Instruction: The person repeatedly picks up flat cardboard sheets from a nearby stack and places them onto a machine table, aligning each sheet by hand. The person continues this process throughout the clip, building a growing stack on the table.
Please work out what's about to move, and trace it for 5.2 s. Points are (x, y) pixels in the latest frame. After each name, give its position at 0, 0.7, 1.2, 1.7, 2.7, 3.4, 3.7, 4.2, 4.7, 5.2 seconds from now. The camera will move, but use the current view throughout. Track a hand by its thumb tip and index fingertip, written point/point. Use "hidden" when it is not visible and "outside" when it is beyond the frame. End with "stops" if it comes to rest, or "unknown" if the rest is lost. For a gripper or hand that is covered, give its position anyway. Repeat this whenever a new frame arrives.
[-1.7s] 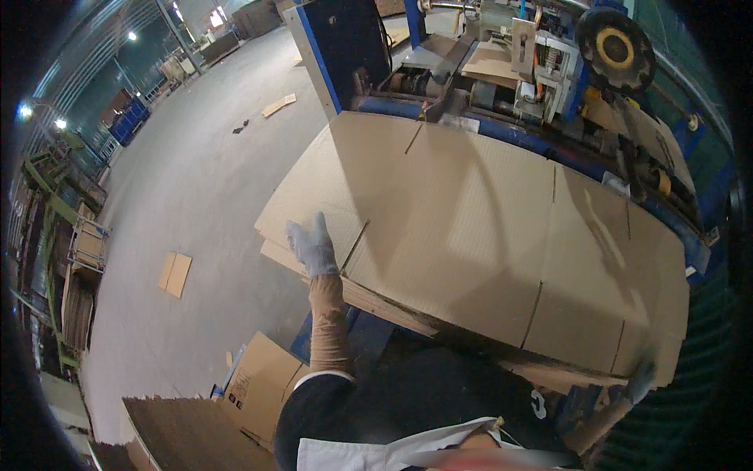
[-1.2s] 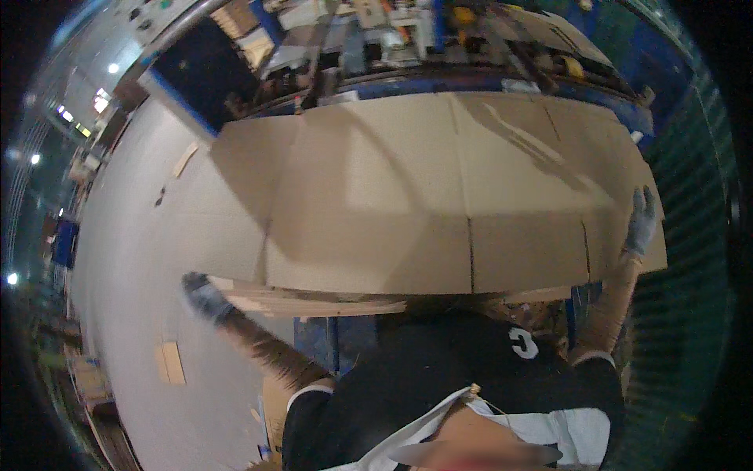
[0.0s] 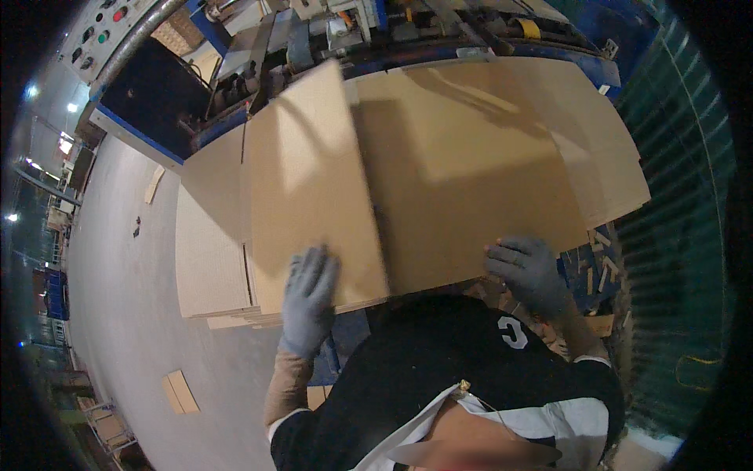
flat cardboard box blank: (406, 183) (401, 119) (383, 86) (406, 25) hidden hidden hidden hidden hidden hidden
flat cardboard box blank: (215, 235) (215, 235) (215, 235) (215, 235) (412, 182) (411, 148) (386, 92) (399, 27) hidden hidden
left hand: (326, 290)/(328, 259) (316, 200)/(320, 163) (318, 155)/(320, 123) (206, 255)/(194, 269) (187, 292)/(181, 278) (307, 250)/(309, 217) (304, 158)/(296, 128) (200, 278)/(194, 300) (142, 283)/(123, 292) (176, 277)/(170, 266)
right hand: (507, 275)/(498, 263) (492, 205)/(494, 159) (490, 147)/(489, 118) (602, 170)/(617, 172) (659, 181)/(667, 166) (506, 217)/(502, 181) (468, 134)/(467, 102) (600, 190)/(617, 178) (631, 161)/(638, 156) (648, 172)/(652, 156)

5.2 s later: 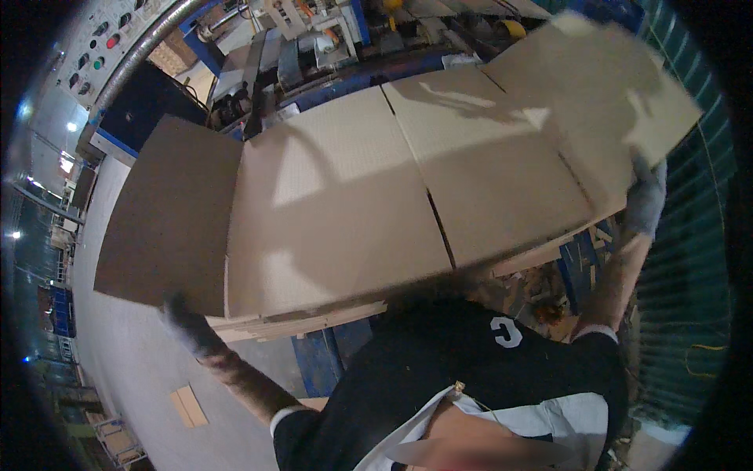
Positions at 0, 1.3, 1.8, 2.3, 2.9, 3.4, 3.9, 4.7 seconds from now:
flat cardboard box blank: (394, 183) (379, 89) (409, 29) hidden hidden hidden hidden hidden
flat cardboard box blank: hidden (428, 176) (428, 176) (424, 169) (405, 188) (388, 130) (380, 60) hidden
flat cardboard box blank: hidden hidden hidden hidden (221, 242) (221, 242) (221, 242) (415, 168)
left hand: (180, 293)/(174, 283) (288, 138)/(286, 114) (203, 284)/(200, 299) (158, 316)/(160, 306) (295, 300)/(293, 273) (297, 234)/(289, 200) (282, 160)/(260, 141) (191, 315)/(185, 309)
right hand: (640, 164)/(643, 147) (453, 121)/(454, 99) (593, 180)/(611, 178) (635, 160)/(644, 154) (512, 277)/(503, 259) (487, 198)/(483, 157) (469, 123)/(473, 103) (632, 169)/(636, 159)

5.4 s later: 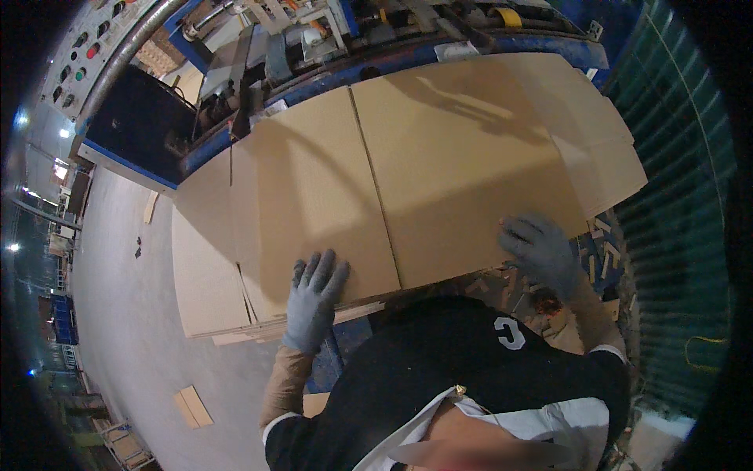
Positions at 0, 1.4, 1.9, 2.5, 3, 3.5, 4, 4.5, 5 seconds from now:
flat cardboard box blank: (209, 241) (209, 241) (376, 174) (393, 181) (366, 126) (363, 109) (347, 52) hidden hidden
flat cardboard box blank: hidden hidden hidden (387, 233) (387, 233) (387, 233) (387, 233) (334, 202) (356, 218)
left hand: (330, 288)/(343, 262) (199, 299)/(196, 316) (148, 296)/(146, 283) (327, 290)/(333, 262) (295, 225)/(298, 193) (309, 199)/(307, 168) (245, 230)/(210, 246) (195, 329)/(195, 328) (226, 327)/(218, 314)
right hand: (511, 263)/(503, 238) (598, 168)/(611, 164) (625, 155)/(628, 147) (508, 261)/(500, 236) (476, 190)/(472, 148) (481, 166)/(476, 124) (547, 147)/(555, 133) (628, 174)/(630, 172) (609, 225)/(621, 208)

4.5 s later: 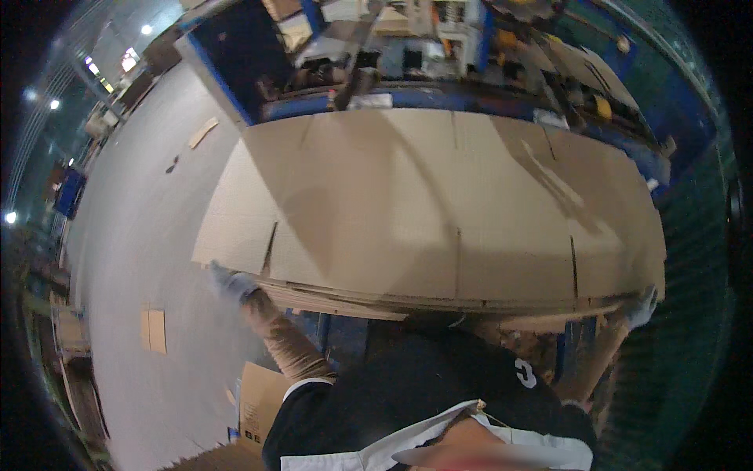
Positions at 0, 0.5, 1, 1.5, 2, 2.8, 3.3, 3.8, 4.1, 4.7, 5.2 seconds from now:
flat cardboard box blank: (441, 200) (488, 216) (471, 209) (468, 180) (456, 153) (447, 80) hidden hidden hidden hidden hidden
flat cardboard box blank: hidden hidden (263, 198) (263, 198) (263, 198) (263, 198) (263, 198) (466, 192) (472, 213) (472, 188) (471, 116)
left hand: (208, 261)/(207, 260) (247, 272)/(244, 256) (324, 280)/(343, 260) (341, 269)/(354, 242) (334, 200)/(337, 174) (362, 147)/(343, 124) (247, 238)/(224, 249) (200, 233)/(191, 225) (206, 234)/(214, 223) (363, 255)/(384, 229) (386, 135)/(387, 110)
right hand: (651, 283)/(653, 282) (624, 315)/(638, 305) (513, 321)/(521, 287) (550, 293)/(565, 247) (547, 270)/(558, 237) (577, 184)/(582, 169) (636, 264)/(642, 262) (685, 231)/(682, 224) (678, 273)/(691, 262) (534, 285)/(539, 248) (514, 169)/(521, 143)

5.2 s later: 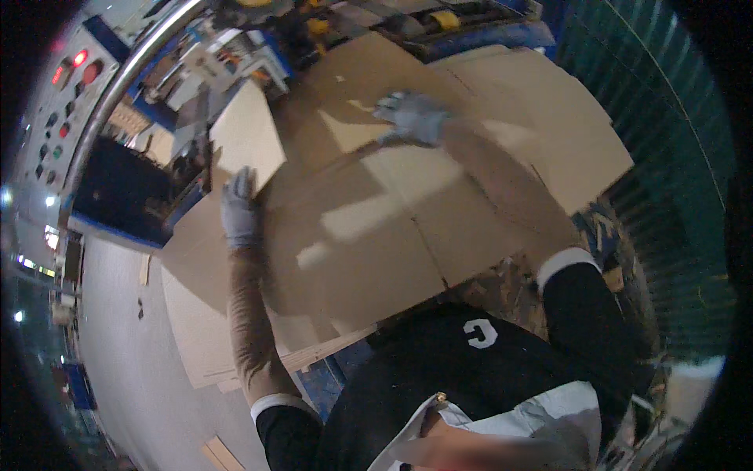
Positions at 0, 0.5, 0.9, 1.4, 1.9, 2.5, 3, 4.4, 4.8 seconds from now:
flat cardboard box blank: (324, 118) (309, 60) hidden hidden hidden hidden hidden hidden hidden
flat cardboard box blank: (376, 212) (392, 194) (361, 218) (364, 209) (321, 160) (303, 77) hidden hidden hidden
flat cardboard box blank: hidden hidden hidden (195, 301) (195, 301) (195, 301) (354, 213) (343, 185) (346, 188)
left hand: (258, 191)/(245, 169) (209, 347)/(199, 356) (190, 372)/(189, 369) (315, 327)/(322, 299) (276, 260)/(267, 230) (194, 316)/(188, 333) (191, 366)/(200, 373) (287, 305)/(290, 275) (283, 289)/(266, 268)
right hand: (383, 140)/(376, 111) (610, 167)/(619, 162) (624, 133)/(631, 118) (482, 273)/(464, 256) (440, 187)/(429, 148) (555, 129)/(564, 121) (596, 133)/(593, 130) (450, 226)/(438, 184) (312, 186)/(330, 193)

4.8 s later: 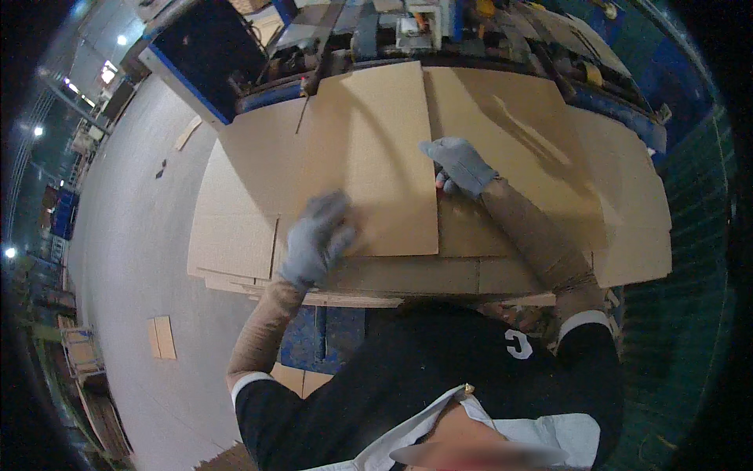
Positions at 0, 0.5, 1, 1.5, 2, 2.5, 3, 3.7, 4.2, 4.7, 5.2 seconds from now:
flat cardboard box blank: (447, 165) (444, 162) (448, 156) (446, 138) (477, 64) hidden hidden hidden hidden hidden hidden
flat cardboard box blank: (429, 276) (429, 276) (429, 276) (429, 276) (429, 276) (429, 276) (468, 190) (458, 177) (452, 89) (466, 49) hidden
left hand: (343, 224)/(337, 195) (321, 130)/(312, 150) (336, 152)/(312, 138) (333, 209)/(337, 174) (339, 126)/(317, 102) (191, 256)/(192, 257) (178, 245)/(178, 236) (344, 259)/(366, 235) (353, 135)/(356, 108) (221, 227)/(203, 243) (201, 260)/(186, 254)
right hand: (424, 146)/(434, 161) (417, 148)/(426, 160) (513, 222)/(532, 184) (550, 242)/(560, 201) (569, 162)/(587, 148) (627, 248)/(637, 243) (678, 237)/(683, 224) (530, 280)/(527, 254) (513, 169)/(517, 131) (619, 239)/(637, 242) (661, 250)/(663, 241)

